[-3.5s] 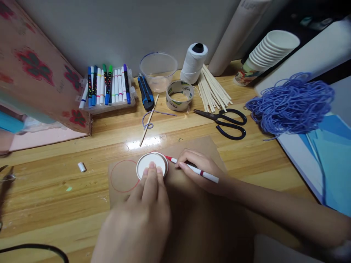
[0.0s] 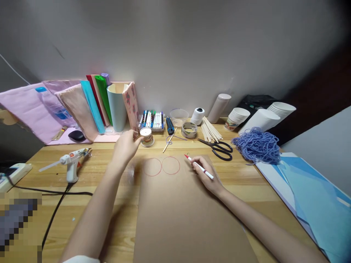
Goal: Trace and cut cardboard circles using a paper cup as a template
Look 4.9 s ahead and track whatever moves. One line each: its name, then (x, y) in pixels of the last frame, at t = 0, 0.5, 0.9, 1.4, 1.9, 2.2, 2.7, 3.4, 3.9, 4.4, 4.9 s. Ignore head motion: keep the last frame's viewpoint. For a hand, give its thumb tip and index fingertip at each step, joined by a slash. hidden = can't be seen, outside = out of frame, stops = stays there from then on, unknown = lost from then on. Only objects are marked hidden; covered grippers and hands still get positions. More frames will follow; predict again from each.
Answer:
red marker with white barrel: (200, 167) (199, 169) (199, 171) (205, 169) (203, 171) (202, 173) (203, 149) (197, 145) stops
small white marker cap: (130, 156) (131, 155) (133, 153) (176, 165) (181, 169) (181, 171) (187, 155) (177, 143) (177, 143) hidden hidden
black scissors: (218, 148) (218, 148) (218, 148) (218, 148) (218, 148) (218, 148) (218, 148) (216, 145) (226, 139) (250, 153) (221, 156)
brown cardboard sheet: (185, 208) (185, 208) (185, 208) (185, 208) (185, 208) (185, 208) (185, 208) (185, 208) (187, 201) (194, 87) (166, 128)
left hand: (143, 138)/(138, 136) (132, 158)/(130, 160) (134, 152)/(132, 153) (176, 166)/(178, 167) (181, 170)/(181, 172) (181, 171)/(180, 176) (183, 157)/(183, 164) (184, 157)/(180, 152) (186, 171)/(179, 156) (136, 116)/(137, 113) (161, 161)/(161, 157)
right hand: (194, 163)/(191, 163) (193, 166)/(190, 164) (192, 167)/(189, 165) (198, 167)/(197, 165) (195, 169)/(194, 169) (195, 172)/(192, 171) (198, 159)/(194, 153) (223, 150)/(219, 145) (226, 144)/(229, 144) (243, 137)/(240, 140) (206, 163)/(207, 154)

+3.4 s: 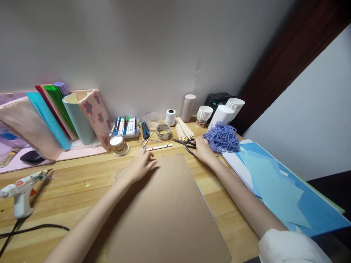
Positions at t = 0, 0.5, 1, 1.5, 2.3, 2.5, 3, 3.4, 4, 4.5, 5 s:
black scissors: (189, 145) (195, 138) (211, 150) (184, 158) (197, 153) (169, 186) (162, 198) (162, 197) (161, 198) (163, 203) (169, 203)
brown cardboard sheet: (160, 208) (162, 208) (141, 97) (128, 138) (91, 107) (82, 118) (104, 128) (107, 129) (110, 123) (122, 128) (126, 125)
left hand: (156, 162)/(153, 158) (157, 176)/(153, 162) (86, 131)/(92, 126) (126, 172)/(128, 168) (99, 177)/(97, 169) (93, 177)/(91, 170) (103, 181)/(100, 172) (102, 182)/(99, 173) (107, 189)/(101, 176) (114, 193)/(113, 178) (112, 190)/(117, 176)
right hand: (194, 149)/(191, 144) (195, 143)/(197, 142) (201, 135)/(202, 138) (170, 166)/(173, 157) (196, 154)/(189, 159) (178, 190)/(164, 188) (158, 209)/(158, 202) (154, 205)/(165, 203) (152, 204)/(163, 206) (159, 203)/(158, 209) (158, 200)/(168, 206)

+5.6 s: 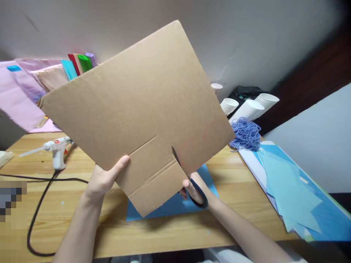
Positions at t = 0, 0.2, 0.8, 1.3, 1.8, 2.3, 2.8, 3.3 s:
black scissors: (191, 184) (191, 184) (186, 189) (247, 173) (243, 172) (212, 156) (194, 163) (196, 165)
brown cardboard sheet: (144, 115) (145, 121) (134, 85) (169, 145) (212, 115) (218, 53) (209, 90) (207, 93)
left hand: (126, 156)/(120, 144) (128, 155)/(123, 144) (103, 135)/(103, 126) (123, 122)/(127, 119) (166, 146)/(172, 138) (168, 109)/(166, 98) (178, 121)/(176, 114) (179, 122)/(176, 116)
right hand: (185, 183)/(186, 193) (182, 180)/(187, 192) (195, 202)/(184, 195) (234, 154)/(218, 141) (241, 143)/(242, 135) (221, 151)/(196, 155) (199, 160)/(181, 163) (195, 161)/(187, 168)

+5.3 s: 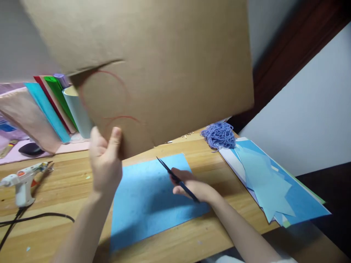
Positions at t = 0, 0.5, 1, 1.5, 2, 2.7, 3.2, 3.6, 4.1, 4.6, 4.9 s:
black scissors: (178, 181) (209, 149) (198, 151) stops
brown cardboard sheet: hidden hidden (162, 195) (161, 174) (156, 179) (159, 176) stops
blue and black utility knife: hidden (145, 126) (145, 126) (145, 126) (143, 124) (165, 172) (165, 192) (163, 187) (171, 184) (159, 186) (157, 185)
right hand: (171, 187)/(176, 182) (204, 153)/(206, 153) (184, 139)/(182, 140) (167, 128)/(164, 128) (139, 127)/(143, 124) (163, 179)/(165, 179) (164, 203)/(161, 198) (161, 197)/(161, 193) (168, 192)/(170, 183) (156, 196)/(158, 181) (152, 194)/(155, 179)

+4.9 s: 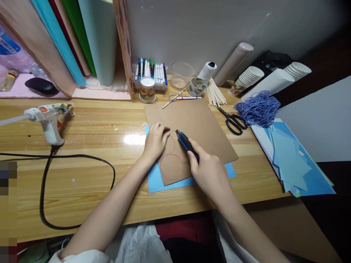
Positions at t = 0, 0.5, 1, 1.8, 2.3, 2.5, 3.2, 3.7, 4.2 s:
brown cardboard sheet: (189, 137) (189, 137) (189, 137) (189, 137) (189, 137) (189, 137) (189, 137) (189, 137) (199, 140)
blue and black utility knife: (188, 147) (185, 150) (190, 174) (223, 174) (188, 149) (182, 145) (188, 186) (231, 157) (195, 118)
left hand: (168, 132)/(171, 131) (168, 132)/(170, 129) (169, 131)/(170, 129) (169, 131)/(169, 131) (171, 132)/(169, 133) (171, 131)/(169, 133) (171, 131)/(169, 132) (161, 130)/(160, 127) (181, 148)/(174, 142)
right hand: (189, 154)/(189, 141) (190, 164)/(190, 149) (194, 192)/(195, 172) (226, 184)/(224, 165) (192, 159)/(190, 146) (186, 162)/(186, 146) (199, 216)/(194, 188) (234, 165)/(229, 147) (199, 122)/(193, 117)

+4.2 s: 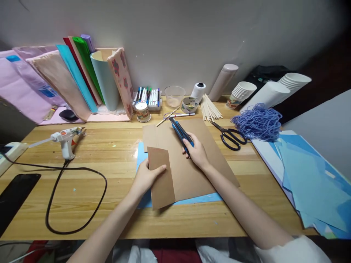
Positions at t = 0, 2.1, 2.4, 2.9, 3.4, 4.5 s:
brown cardboard sheet: (188, 157) (205, 171) (191, 176) (188, 171) (185, 168) (184, 165)
blue and black utility knife: (182, 136) (349, 152) (193, 159) (177, 154) (170, 152) (170, 149)
left hand: (164, 165)/(161, 158) (163, 146)/(165, 158) (153, 161)/(143, 152) (154, 145)/(148, 140) (155, 146)/(142, 143) (153, 146)/(142, 142)
right hand: (184, 139)/(183, 134) outside (196, 164)/(191, 150) (183, 160)/(177, 148) (175, 158)/(168, 147) (175, 155)/(169, 144)

